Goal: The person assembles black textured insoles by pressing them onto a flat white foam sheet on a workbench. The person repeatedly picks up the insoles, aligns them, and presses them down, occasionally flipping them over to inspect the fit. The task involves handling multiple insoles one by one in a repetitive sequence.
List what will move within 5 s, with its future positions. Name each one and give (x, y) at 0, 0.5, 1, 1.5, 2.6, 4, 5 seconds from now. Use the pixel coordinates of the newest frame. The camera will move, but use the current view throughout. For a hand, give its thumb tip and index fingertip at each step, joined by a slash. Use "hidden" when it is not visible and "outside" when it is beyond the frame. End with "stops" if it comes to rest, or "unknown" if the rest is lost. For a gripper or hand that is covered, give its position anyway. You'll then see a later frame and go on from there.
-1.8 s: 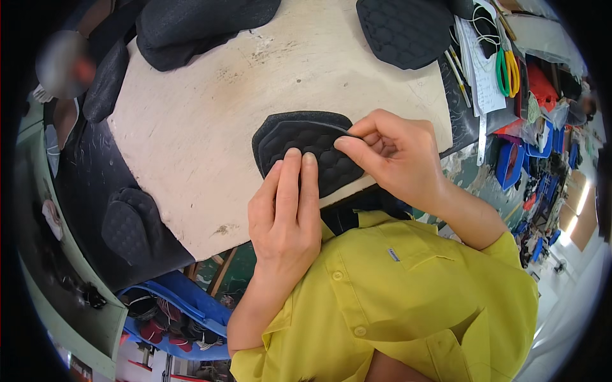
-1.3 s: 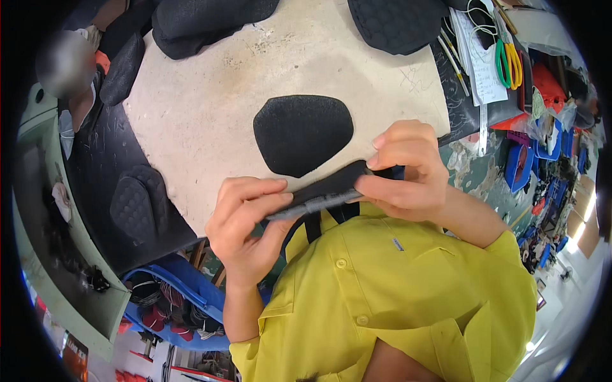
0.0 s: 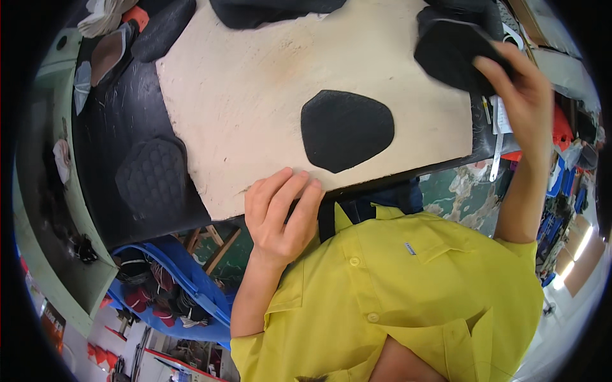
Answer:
black quilted insole pad: (459, 55) (357, 132) (356, 131) (353, 126) (350, 208) (151, 172) (151, 172)
plain black insole piece: (346, 130) (346, 130) (346, 130) (346, 130) (364, 191) hidden hidden
plain black insole piece: hidden hidden hidden hidden hidden outside (333, 133)
left hand: (314, 190)/(316, 184) (315, 189)/(312, 181) (310, 190)/(320, 168) (336, 160)/(338, 140) (310, 208)/(320, 197) (160, 175)/(149, 167) (366, 197)/(338, 141)
right hand: (478, 65)/(476, 46) (368, 127)/(369, 120) (364, 127)/(370, 119) (358, 133)/(363, 120) (394, 230)/(405, 193) outside (457, 45)/(467, 36)

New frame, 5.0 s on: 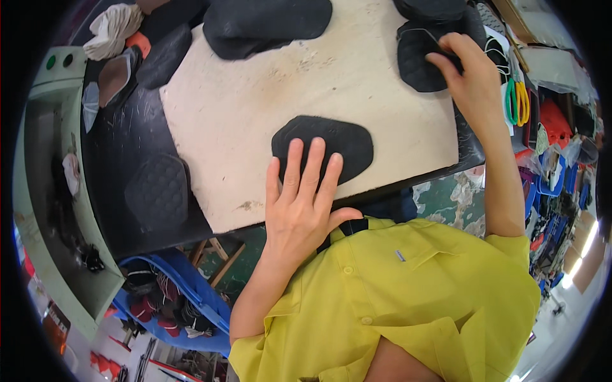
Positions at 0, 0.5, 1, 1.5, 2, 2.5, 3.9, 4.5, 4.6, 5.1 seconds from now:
black quilted insole pad: (426, 60) (347, 151) (337, 152) (332, 151) (328, 156) (333, 201) (178, 190) stops
black quilted insole pad: hidden (431, 56) (431, 56) (431, 56) (431, 56) (431, 56) (333, 148) (331, 149) (326, 149) (325, 153)
plain black insole piece: (323, 150) (289, 149) (289, 149) (289, 149) (289, 149) (348, 189) hidden hidden hidden hidden
left hand: (355, 208)/(326, 158) (291, 211)/(288, 205) (315, 205)/(311, 190) (344, 198)/(323, 167) (367, 214)/(330, 150) (322, 210)/(307, 193) (308, 201)/(297, 194) (307, 201)/(304, 185) (326, 196)/(314, 172) (362, 205)/(327, 146)
right hand: (437, 56)/(447, 45) (362, 134)/(360, 124) (348, 137)/(348, 129) (339, 139)/(345, 128) (363, 138)/(370, 140) (369, 191)/(375, 175) (343, 146)/(346, 141) (335, 147)/(346, 137) (333, 146)/(347, 134) (360, 143)/(369, 141)

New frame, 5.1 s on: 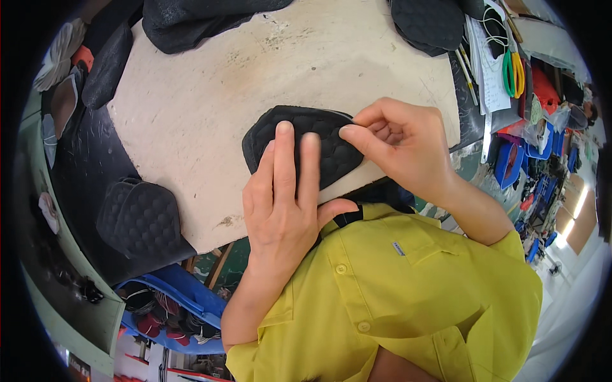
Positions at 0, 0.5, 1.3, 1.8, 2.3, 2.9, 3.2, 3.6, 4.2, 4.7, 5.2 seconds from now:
black quilted insole pad: (306, 146) (319, 201) (146, 209) (146, 209) (146, 209) (146, 209) (146, 209) (146, 209) hidden hidden hidden
black quilted insole pad: (427, 24) (427, 24) (424, 17) (318, 141) (313, 141) (307, 142) (301, 151) (324, 201) (151, 209) stops
black quilted insole pad: hidden hidden hidden (423, 21) (423, 21) (423, 21) (423, 21) (423, 21) (413, 15) (433, 15) (313, 142)
plain black insole piece: (251, 146) (329, 190) hidden hidden hidden hidden hidden hidden hidden hidden hidden
plain black insole piece: hidden (289, 137) (289, 137) (289, 137) (289, 137) (289, 137) (289, 137) (331, 181) hidden hidden hidden
left hand: (356, 201)/(308, 140) (291, 219)/(265, 197) (177, 225)/(158, 225) (285, 206)/(276, 201) (281, 208)/(285, 186) (299, 175)/(289, 143) (343, 190)/(322, 147) (289, 224)/(263, 202) (139, 236)/(114, 232) (273, 211)/(269, 207) (288, 206)/(279, 203)
right hand: (347, 132)/(357, 128) (361, 194)/(373, 184) (441, 22)/(453, 4) (335, 137)/(337, 134) (326, 140)/(332, 131) (335, 153)/(343, 140) (341, 136)/(357, 133) (364, 189)/(374, 184) (431, 21)/outside (455, 21)/(458, 5) (335, 139)/(338, 133)

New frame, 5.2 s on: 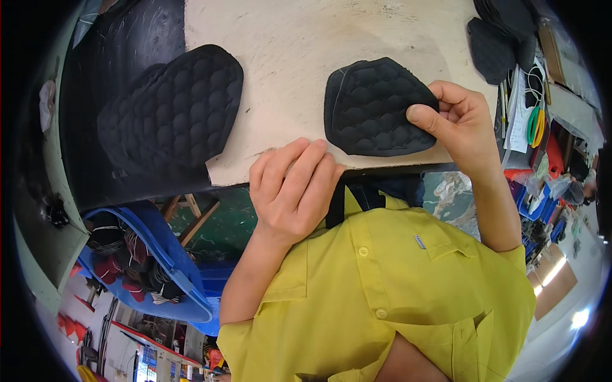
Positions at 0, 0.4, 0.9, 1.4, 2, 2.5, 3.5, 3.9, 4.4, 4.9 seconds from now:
black quilted insole pad: (384, 108) (378, 110) (375, 105) (362, 113) (338, 194) (191, 103) stops
black quilted insole pad: (490, 51) (490, 51) (490, 51) (490, 51) (490, 51) (487, 49) (387, 115) (386, 115) (373, 119) (378, 172)
plain black insole piece: (333, 103) (333, 103) (333, 103) (333, 103) (336, 186) hidden hidden hidden hidden hidden
plain black insole piece: hidden hidden hidden hidden (345, 104) (345, 104) (345, 104) (345, 104) (345, 104) (382, 165)
left hand: (330, 164)/(328, 156) (330, 164)/(339, 143) (363, 141)/(365, 108) (384, 164)/(391, 120) (292, 204)/(303, 179) (332, 159)/(332, 140) (342, 171)/(346, 157) (371, 177)/(359, 142) (388, 187)/(385, 120) (351, 188)/(353, 165)
right hand: (408, 112)/(406, 110) (399, 113)/(399, 110) (391, 122)/(399, 105) (401, 115)/(414, 114) (441, 169)/(447, 158) (496, 48)/(506, 37) (404, 107)/(402, 102) (394, 108)/(400, 99) (412, 106)/(422, 107) (423, 169)/(449, 145)

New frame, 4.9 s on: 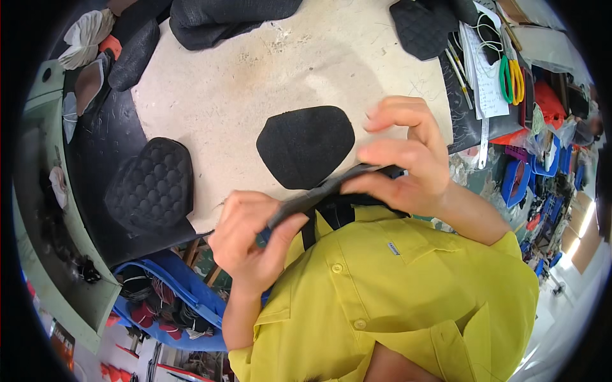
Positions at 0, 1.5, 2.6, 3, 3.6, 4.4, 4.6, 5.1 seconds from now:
black quilted insole pad: (320, 196) (166, 184) (166, 184) (166, 184) hidden hidden hidden hidden
black quilted insole pad: (419, 29) (313, 147) (308, 146) (313, 172) (169, 183) hidden hidden hidden
plain black insole piece: (305, 145) (305, 145) (305, 145) (308, 173) (178, 173) hidden hidden hidden
stack of black insole pads: hidden hidden hidden hidden (136, 210) (160, 216) (180, 198) (99, 197)
left hand: (297, 217)/(283, 201) (295, 203)/(295, 193) (351, 195)/(309, 141) (314, 198)/(279, 165) (125, 243)/(105, 237) (219, 224)/(101, 241) (248, 230)/(112, 229) (97, 218)/(79, 199)
right hand: (348, 185)/(356, 157) (311, 133)/(311, 123) (332, 125)/(347, 122) (347, 158)/(349, 133) (192, 190)/(162, 151) (217, 218)/(115, 190) (236, 208)/(133, 174) (236, 10)/outside

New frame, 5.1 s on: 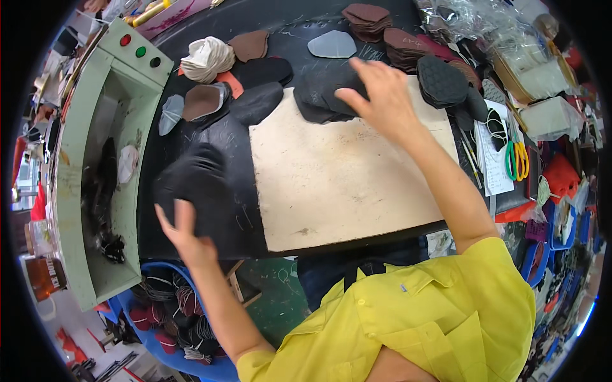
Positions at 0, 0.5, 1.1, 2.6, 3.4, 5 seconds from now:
black quilted insole pad: hidden hidden (430, 102) (439, 155) (376, 197) (363, 201)
stack of black insole pads: (193, 186) (172, 161) stops
plain black insole piece: (333, 88) (352, 158) (354, 157) (339, 191) stops
left hand: (187, 199)/(168, 177) (149, 162)/(130, 165) (366, 197)/(364, 158) (337, 243)/(341, 235) (335, 245)/(339, 238) (385, 248)/(364, 199)
right hand: (342, 103)/(350, 69) (359, 157)/(358, 138) (435, 109)/(435, 75) (447, 159)/(456, 143) (384, 192)/(385, 188) (384, 193)/(391, 192)

